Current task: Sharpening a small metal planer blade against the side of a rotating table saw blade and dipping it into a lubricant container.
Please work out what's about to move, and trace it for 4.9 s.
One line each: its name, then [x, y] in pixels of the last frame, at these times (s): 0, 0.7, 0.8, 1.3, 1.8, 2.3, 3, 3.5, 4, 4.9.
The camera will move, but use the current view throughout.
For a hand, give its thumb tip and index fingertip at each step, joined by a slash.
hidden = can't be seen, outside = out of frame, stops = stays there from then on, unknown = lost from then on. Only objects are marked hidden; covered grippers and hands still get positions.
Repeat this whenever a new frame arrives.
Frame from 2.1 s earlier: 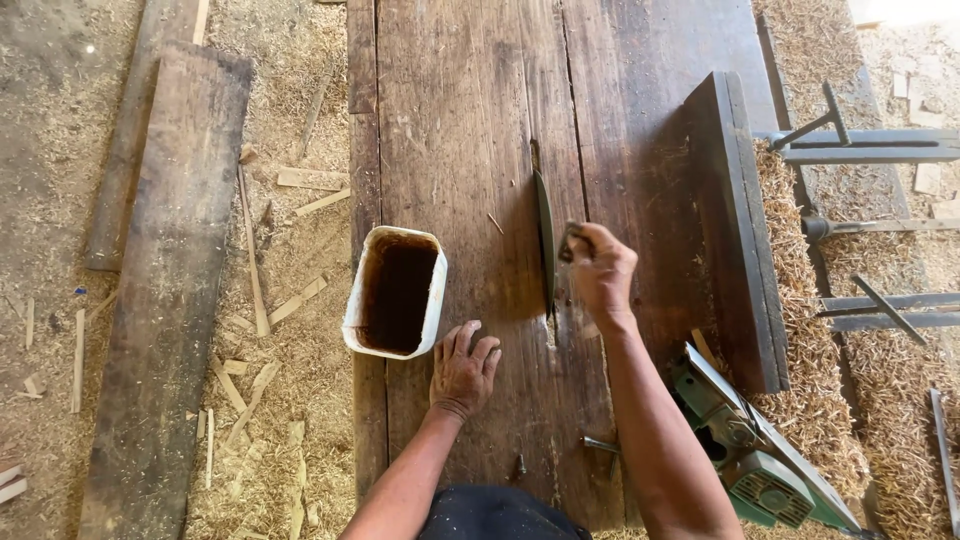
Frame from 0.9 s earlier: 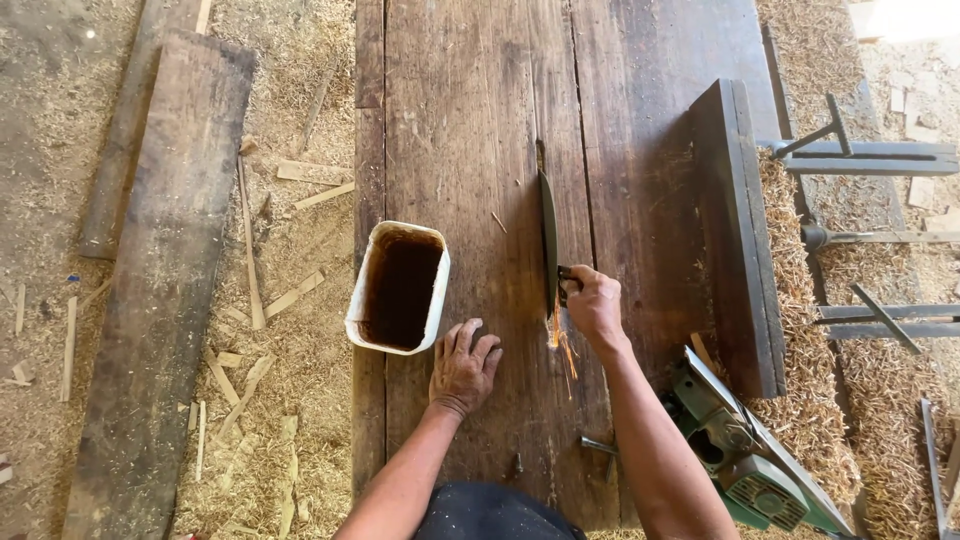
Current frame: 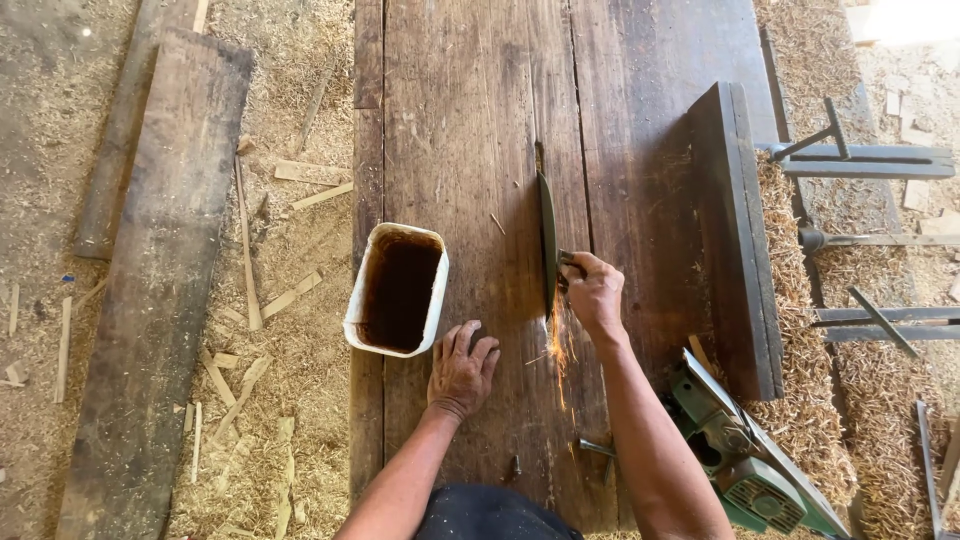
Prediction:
small metal planer blade: [564, 270] [620, 266] [669, 309] [564, 471] outside outside outside outside outside [560, 370]
left hand: [496, 352]/[493, 342] [493, 352]/[491, 340] [494, 356]/[489, 341] outside/[481, 467] outside outside outside outside outside outside/[205, 517]
right hand: [569, 263]/[564, 257] [637, 269]/[634, 252] [682, 315]/[679, 296] [587, 467]/[570, 452] [465, 530]/[445, 511] outside outside outside outside [444, 276]/[445, 277]

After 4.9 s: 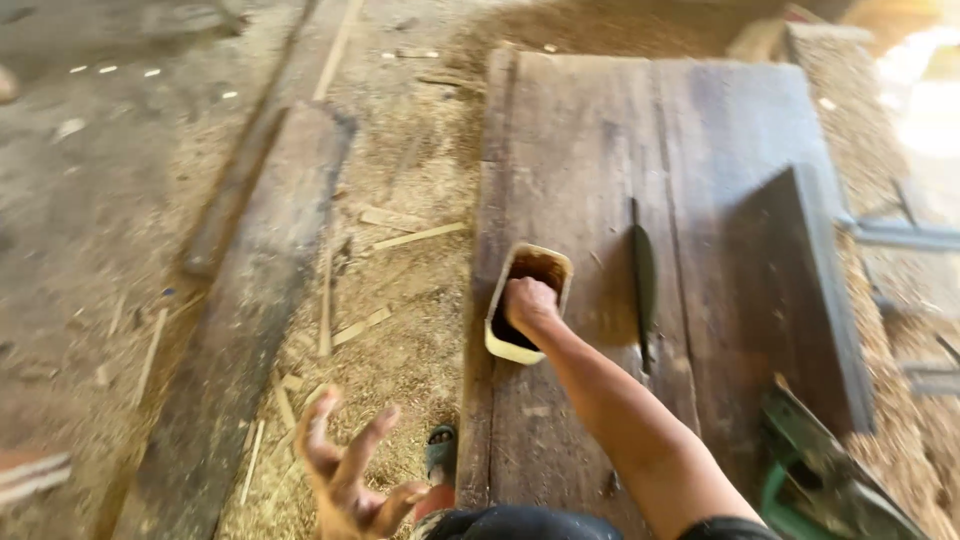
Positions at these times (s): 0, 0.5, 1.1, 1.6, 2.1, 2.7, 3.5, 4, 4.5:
small metal planer blade: [654, 349] [668, 305] [660, 310] [649, 308] [648, 304] [650, 301] [654, 285] [655, 313] [652, 312]
left hand: [426, 492]/[397, 413] [497, 464]/[473, 412] [566, 445]/[550, 410] [571, 448]/[553, 412] [567, 443]/[552, 414] [567, 441]/[555, 409] stops
right hand: [517, 295]/[516, 297] [666, 298]/[667, 287] [663, 305]/[666, 296] [654, 303]/[654, 296] [655, 300]/[652, 295] [654, 296]/[651, 293] [660, 281]/[659, 276] [663, 307]/[658, 302] [657, 308]/[654, 301]

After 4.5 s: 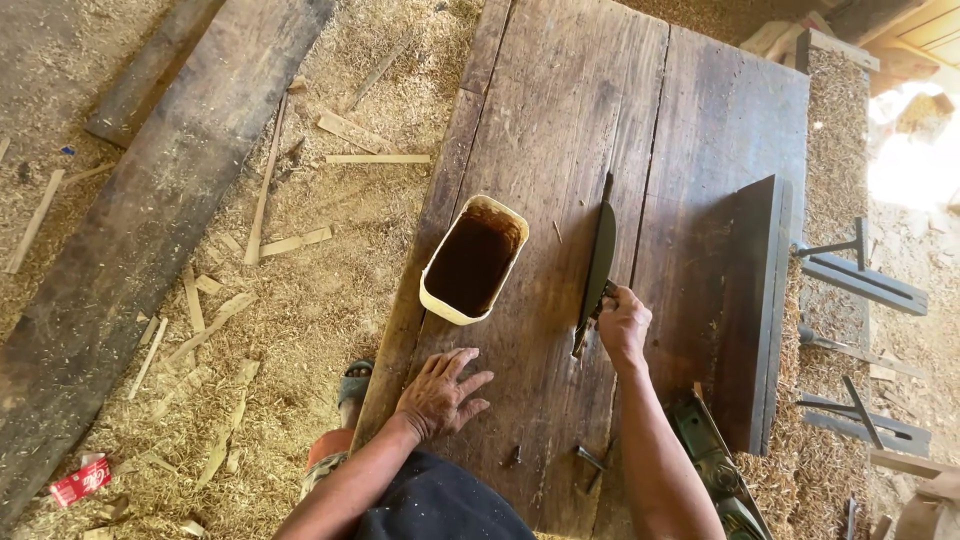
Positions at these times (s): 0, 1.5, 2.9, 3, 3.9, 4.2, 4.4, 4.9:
small metal planer blade: [605, 299] [614, 285] [610, 294] [609, 294] [618, 280] [627, 273] [677, 275] [617, 437]
left hand: [487, 403]/[488, 373] [486, 404]/[489, 378] [483, 397]/[487, 372] [483, 398]/[487, 372] [481, 400]/[486, 375] [481, 400]/[486, 375] [478, 407]/[483, 377] outside/[596, 425]
right hand: [611, 297]/[610, 288] [620, 284]/[621, 277] [615, 298]/[613, 290] [614, 296]/[612, 290] [624, 277]/[625, 271] [642, 269]/[638, 261] [687, 279]/[684, 268] [642, 438]/[623, 402]

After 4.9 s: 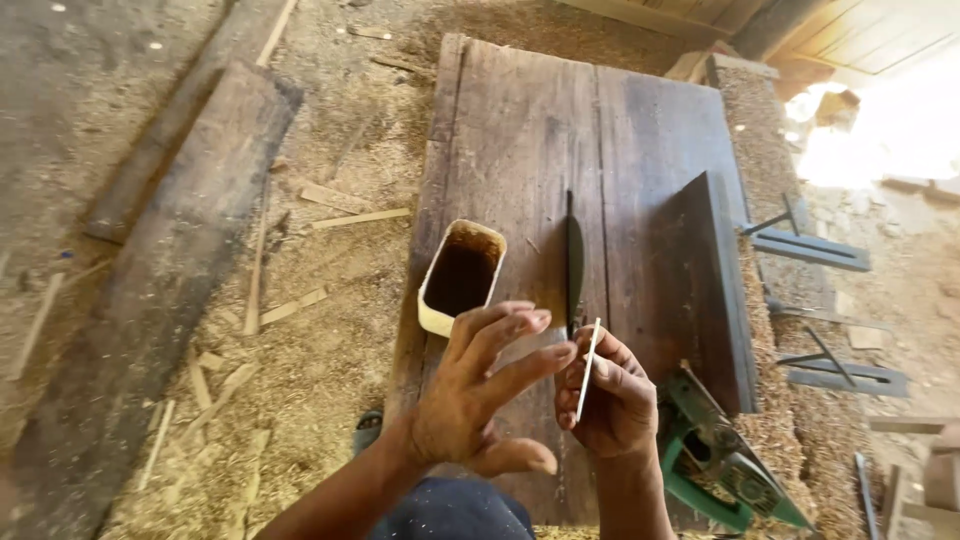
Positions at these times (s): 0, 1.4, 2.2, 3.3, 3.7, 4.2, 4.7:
small metal planer blade: [588, 369] [562, 376] [586, 298] [585, 288] [584, 284] [587, 277] [589, 269]
left hand: [550, 457]/[557, 343] [541, 535]/[561, 424] [487, 423]/[475, 381] [490, 422]/[481, 385] stops
right hand: [608, 364]/[586, 339] [575, 363]/[556, 350] [592, 298]/[596, 285] [588, 285]/[586, 273] [590, 281]/[587, 270] [594, 273]/[591, 264] [596, 267]/[594, 257]

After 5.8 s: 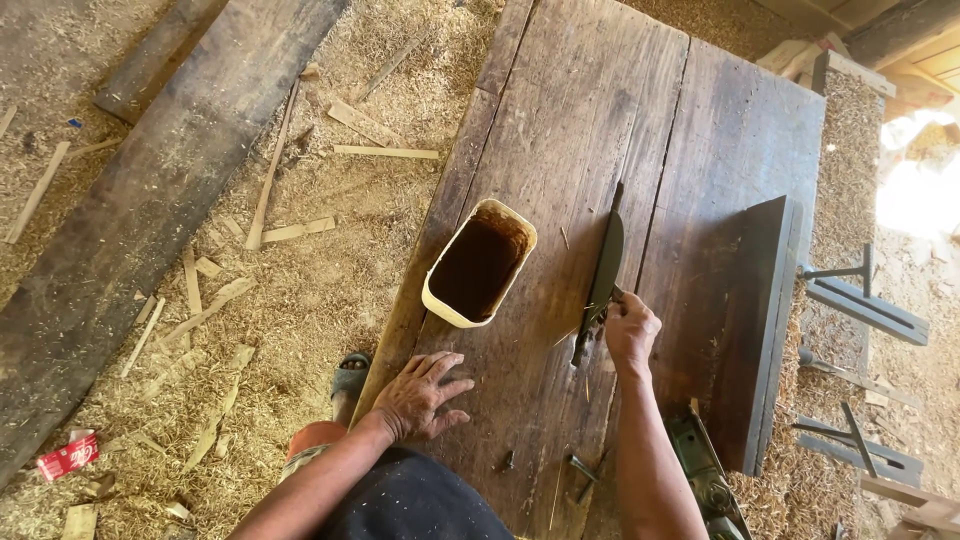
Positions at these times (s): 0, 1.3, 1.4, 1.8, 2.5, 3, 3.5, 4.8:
small metal planer blade: [610, 303] [622, 288] [627, 287] [614, 307] [615, 302] [618, 294] [628, 289] [480, 291]
left hand: [468, 418]/[470, 382] [465, 411]/[472, 383] [465, 411]/[472, 384] [468, 411]/[472, 383] [466, 410]/[472, 383] [466, 409]/[471, 383] [467, 404]/[474, 379] [375, 404]/[370, 367]
right hand: [617, 303]/[617, 295] [631, 288]/[634, 276] [637, 286]/[641, 273] [621, 306]/[622, 298] [620, 300]/[622, 290] [624, 295]/[627, 283] [641, 285]/[640, 275] [496, 294]/[509, 268]

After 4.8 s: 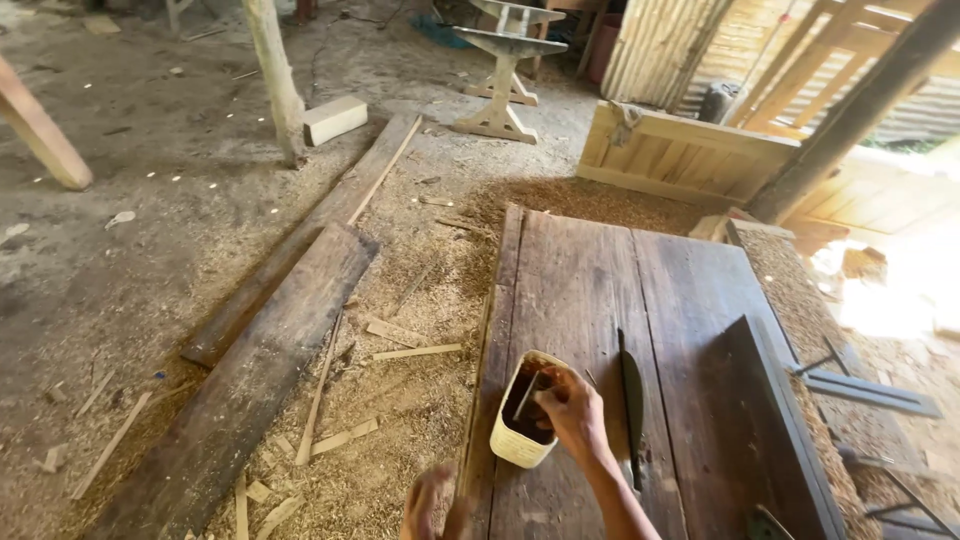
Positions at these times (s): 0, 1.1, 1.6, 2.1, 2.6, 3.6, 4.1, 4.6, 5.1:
small metal planer blade: [530, 396] [535, 460] [533, 473] [539, 506] [567, 532] [564, 525] [588, 478] [618, 470] [596, 475]
left hand: [463, 526]/[450, 494] [532, 485]/[532, 471] [535, 495]/[529, 484] [526, 498]/[529, 488] [557, 514]/[559, 509] [544, 493]/[556, 494] [564, 461]/[564, 461] [603, 464]/[600, 463] [574, 471]/[568, 465]
right hand: [542, 394]/[546, 373] [561, 446]/[538, 439] [549, 450]/[535, 452] [555, 500]/[540, 501] [573, 513]/[540, 506] [582, 521]/[557, 527] [627, 507]/[596, 480] [625, 484]/[615, 473] [608, 487]/[601, 481]

